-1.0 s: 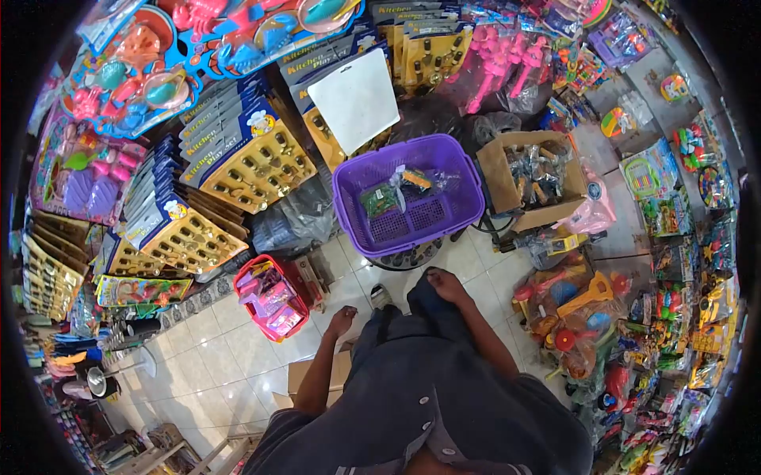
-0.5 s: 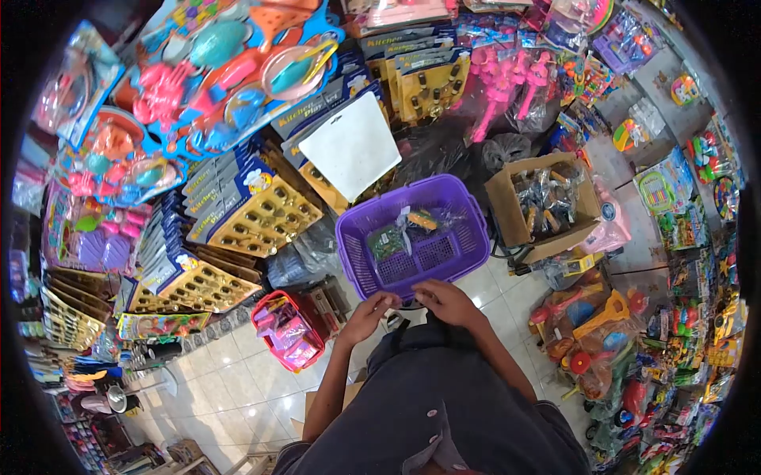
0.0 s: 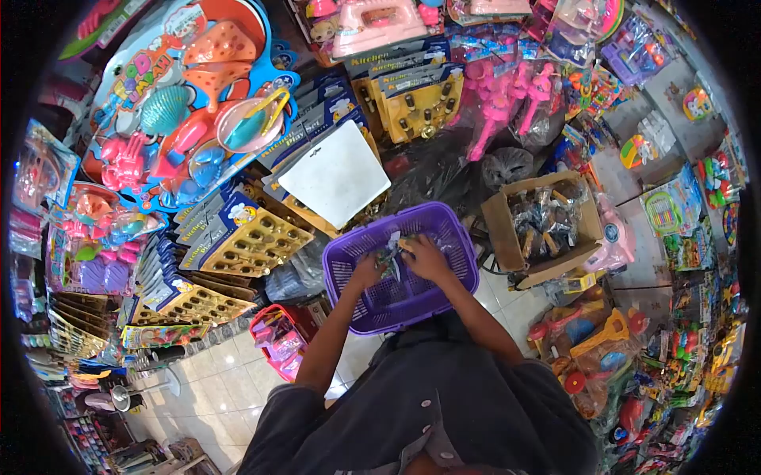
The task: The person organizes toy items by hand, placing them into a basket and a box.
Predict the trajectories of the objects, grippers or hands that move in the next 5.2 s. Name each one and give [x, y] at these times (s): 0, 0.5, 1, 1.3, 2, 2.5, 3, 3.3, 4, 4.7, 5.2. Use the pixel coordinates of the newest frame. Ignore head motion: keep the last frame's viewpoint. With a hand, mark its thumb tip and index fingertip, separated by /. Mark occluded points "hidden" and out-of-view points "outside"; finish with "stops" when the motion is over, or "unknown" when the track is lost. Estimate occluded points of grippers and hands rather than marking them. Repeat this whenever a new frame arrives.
bagged green and orange toy: [383, 264] [387, 260] [385, 262] [371, 274] [442, 352] [509, 347] [545, 341] [559, 299] [533, 214] [521, 217] [521, 217]
bagged black and orange toy: [411, 246] [410, 242] [415, 252] [417, 258] [479, 363] [534, 358] [570, 349] [579, 310] [566, 220] [556, 206] [556, 206]
left hand: [387, 265]/[377, 253] [392, 284]/[378, 250] [390, 271]/[368, 256] [370, 284]/[370, 278] [434, 380]/[436, 343] [508, 373]/[497, 339] [548, 355]/[539, 331] [564, 306]/[553, 282] [537, 219]/[519, 206] [502, 235]/[485, 227] [487, 258]/[485, 264]
right hand: [404, 254]/[407, 238] [411, 262]/[412, 230] [420, 266]/[428, 240] [419, 273]/[429, 253] [483, 387]/[490, 365] [549, 381]/[546, 366] [585, 363]/[579, 351] [593, 320]/[585, 314] [579, 227]/[578, 220] [590, 249]/[591, 247] [566, 266]/[546, 271]

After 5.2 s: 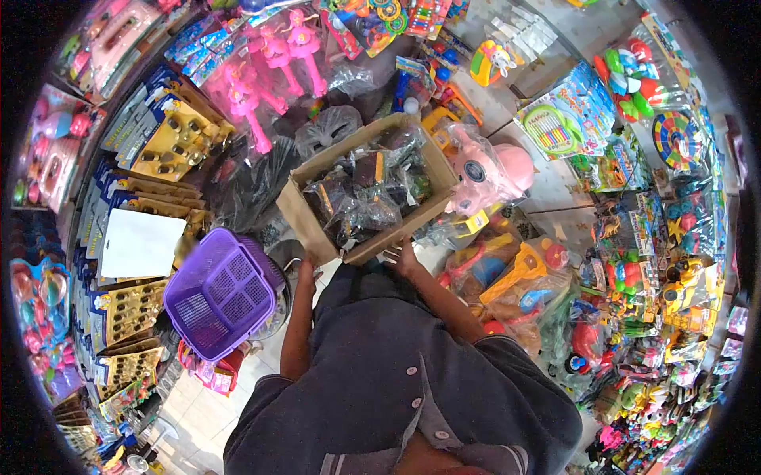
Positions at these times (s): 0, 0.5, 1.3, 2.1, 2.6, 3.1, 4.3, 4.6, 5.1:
left hand: [307, 251]/[314, 254] [301, 281]/[305, 274] [348, 245]/[351, 234] [333, 223]/[320, 214] [333, 220]/[322, 212] [350, 215]/[335, 203] [339, 193]/[308, 192] [299, 163]/[290, 173] [302, 168]/[297, 171]
right hand: [409, 231]/[392, 239] [432, 273]/[418, 267] [401, 265]/[400, 244] [374, 222]/[372, 208] [372, 213]/[367, 203] [453, 169]/[454, 168] [431, 188]/[413, 168] [400, 122]/[402, 118] [400, 117]/[409, 124]

